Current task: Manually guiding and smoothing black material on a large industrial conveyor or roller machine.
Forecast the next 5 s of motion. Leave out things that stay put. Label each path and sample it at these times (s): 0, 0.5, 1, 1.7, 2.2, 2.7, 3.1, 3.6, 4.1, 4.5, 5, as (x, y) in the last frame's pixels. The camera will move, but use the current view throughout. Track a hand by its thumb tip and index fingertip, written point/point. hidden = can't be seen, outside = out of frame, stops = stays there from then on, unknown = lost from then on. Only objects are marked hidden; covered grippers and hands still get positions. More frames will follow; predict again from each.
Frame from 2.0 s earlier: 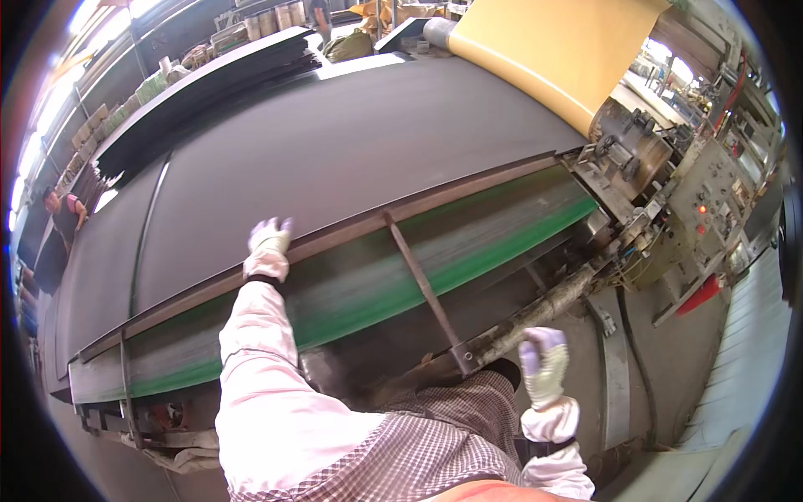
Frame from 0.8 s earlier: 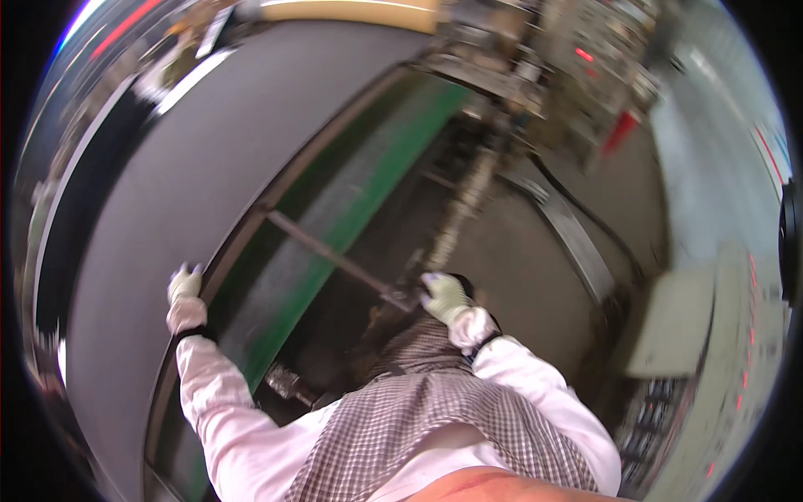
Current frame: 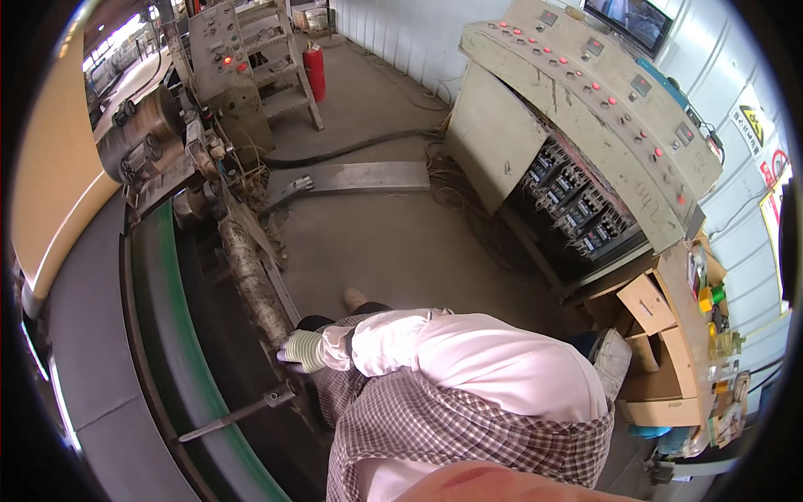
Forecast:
large black sheet: (125, 458) (125, 458) (101, 373) outside (109, 405) stops
large black sheet: hidden hidden hidden hidden hidden hidden hidden hidden outside outside (129, 466)
left hand: outside outside (155, 432)/(154, 432) outside outside outside outside outside outside outside (173, 452)/(179, 470)
right hand: (294, 369)/(284, 356) (291, 369)/(284, 358) (295, 371)/(292, 361) (296, 333)/(291, 319) (299, 331)/(296, 315) (302, 345)/(294, 329) (299, 359)/(295, 349) (300, 352)/(295, 347) (301, 349)/(294, 340) (299, 354)/(293, 344) (300, 357)/(294, 349)

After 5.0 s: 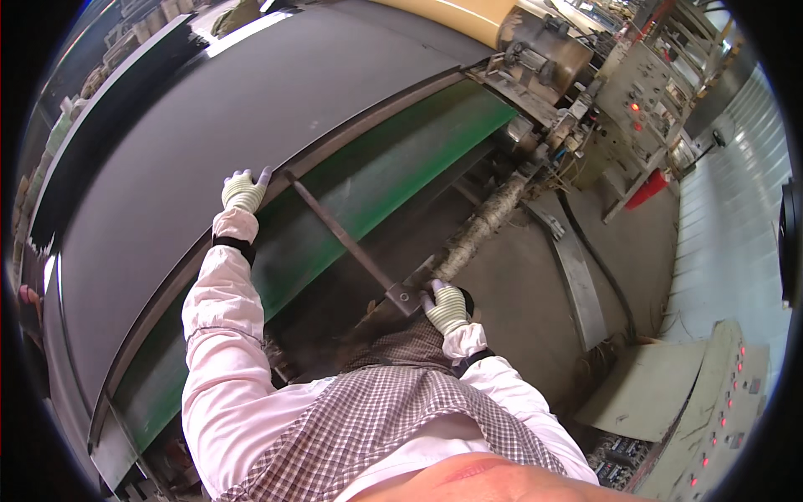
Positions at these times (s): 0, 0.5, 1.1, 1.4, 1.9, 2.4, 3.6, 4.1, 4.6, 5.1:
large black sheet: (232, 119) (262, 114) (139, 228) (388, 27) (388, 27) (388, 27) (388, 27) (388, 27) hidden hidden
large black sheet: hidden (65, 359) (65, 359) (65, 359) (84, 287) (119, 240) (168, 166) (214, 135) (240, 124) (203, 149)
left hand: (268, 170)/(247, 176) (312, 142)/(300, 143) (194, 228)/(190, 236) (175, 246)/(158, 243) (196, 234)/(182, 230) (270, 167)/(254, 169) (191, 237)/(180, 239) (281, 174)/(259, 176) (329, 138)/(319, 134) (196, 230)/(186, 233)
right hand: (423, 294)/(429, 286) (426, 294)/(431, 287) (438, 284)/(452, 273) (441, 288)/(453, 277) (430, 292)/(442, 281) (427, 292)/(433, 286) (423, 291)/(432, 283) (425, 295)/(432, 286) (428, 293)/(433, 288) (433, 287)/(440, 282)

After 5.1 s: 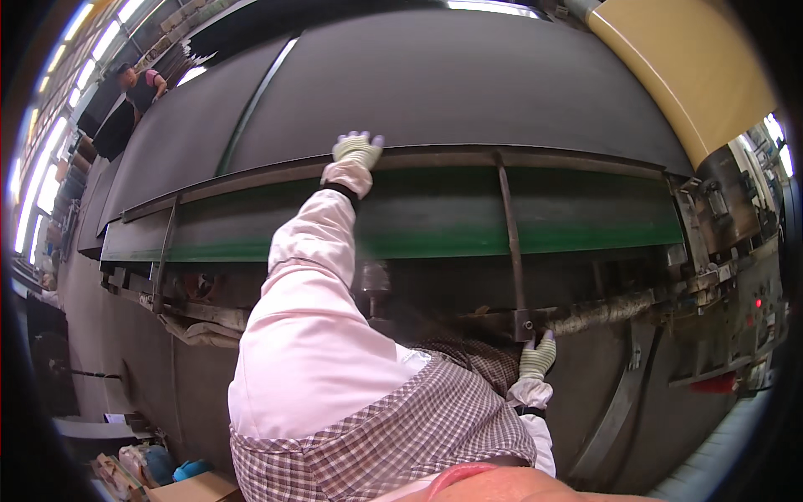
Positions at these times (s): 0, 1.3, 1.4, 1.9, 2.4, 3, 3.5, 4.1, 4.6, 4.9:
large black sheet: (452, 82) (581, 102) (581, 102) (581, 102) (581, 102) (581, 102) hidden hidden hidden hidden
large black sheet: (182, 132) (361, 86) (377, 84) (384, 77) (480, 82) (541, 88) (459, 103) (426, 88) (616, 111) (616, 111)
large black sheet: hidden hidden hidden hidden hidden hidden (192, 143) (192, 143) (253, 100) (305, 87)
left hand: (379, 138)/(365, 134) (489, 139)/(469, 123) (503, 138)/(488, 123) (328, 138)/(313, 132) (423, 149)/(405, 134) (547, 158)/(525, 141) (350, 144)/(338, 134) (399, 129)/(389, 122) (351, 143)/(340, 131) (421, 137)/(400, 128)

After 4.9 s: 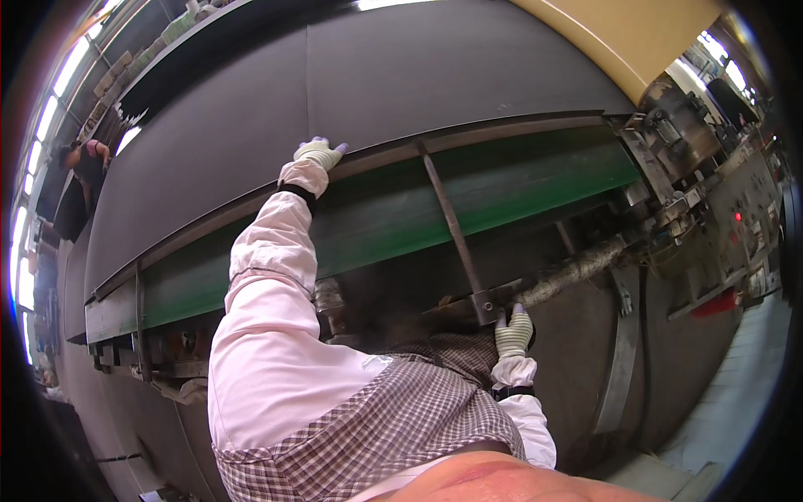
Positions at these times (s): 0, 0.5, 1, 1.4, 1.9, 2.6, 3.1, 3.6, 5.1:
large black sheet: (201, 138) (251, 122) (291, 97) (327, 89) (375, 71) (359, 92) (354, 99) (412, 78) (412, 78)
large black sheet: hidden hidden hidden hidden hidden (128, 205) (128, 205) (161, 166) (309, 93)
left hand: (344, 147)/(324, 143) (381, 130)/(368, 116) (294, 163)/(280, 161) (279, 165)/(269, 166) (390, 133)/(365, 132) (274, 173)/(272, 159) (336, 148)/(327, 146) (272, 174)/(259, 163) (261, 172)/(255, 173)
right hand: (501, 308)/(509, 309) (501, 312)/(508, 311) (502, 310)/(510, 307) (498, 309)/(507, 305) (495, 310)/(504, 308) (504, 309)/(511, 309) (519, 313)/(532, 306) (506, 311)/(524, 307) (502, 309)/(510, 307)

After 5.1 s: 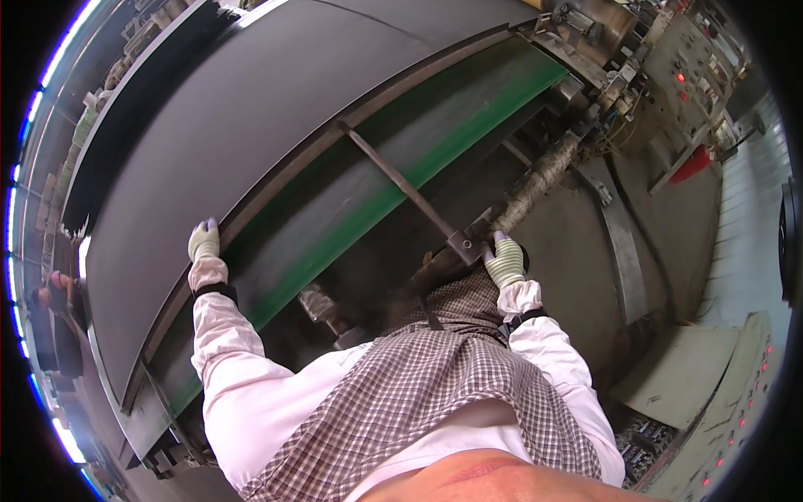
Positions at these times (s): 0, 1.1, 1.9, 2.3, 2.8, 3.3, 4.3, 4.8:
large black sheet: (220, 125) (280, 71) (263, 114) (302, 73) (302, 73) (302, 73) (302, 73) hidden
large black sheet: hidden (102, 316) (102, 316) (110, 269) (130, 222) (169, 177) (234, 108) (280, 73)
left hand: (209, 218)/(205, 222) (315, 107)/(307, 112) (266, 163)/(260, 167) (204, 232)/(188, 231) (275, 156)/(249, 161) (254, 156)/(231, 152) (237, 188)/(226, 199) (337, 116)/(308, 126)
right hand: (484, 244)/(491, 239) (481, 246)/(489, 240) (501, 242)/(513, 226) (493, 244)/(508, 232) (486, 243)/(494, 240) (487, 246)/(493, 242) (483, 245)/(490, 241) (479, 247)/(486, 242)

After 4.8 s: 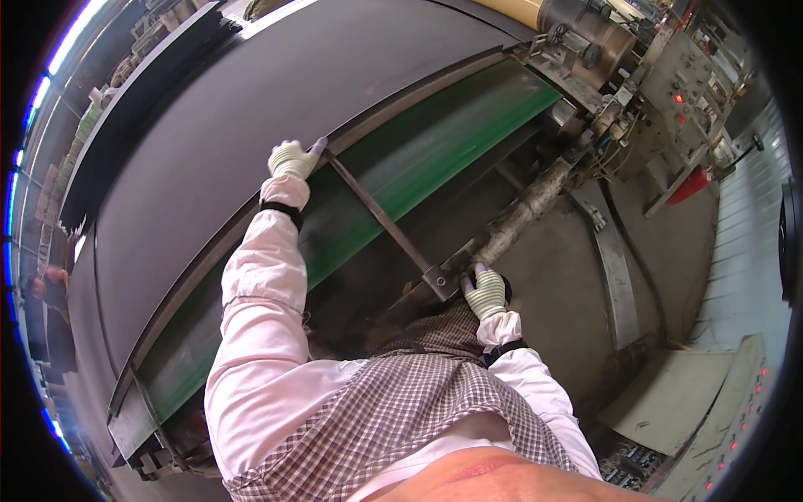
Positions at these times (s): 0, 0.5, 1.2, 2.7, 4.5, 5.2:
large black sheet: (263, 100) (253, 117) (256, 137) (398, 45) hidden hidden
large black sheet: (85, 326) (85, 326) (85, 326) (181, 169) (248, 137) (279, 118)
left hand: (325, 140)/(297, 149) (260, 167)/(244, 171) (221, 203)/(210, 201) (254, 171)/(235, 166) (211, 220)/(197, 226) (199, 227)/(181, 227)
right hand: (463, 276)/(470, 271) (470, 273)/(476, 270) (482, 274)/(498, 257) (469, 274)/(475, 270) (470, 272)/(478, 269) (481, 271)/(498, 259)

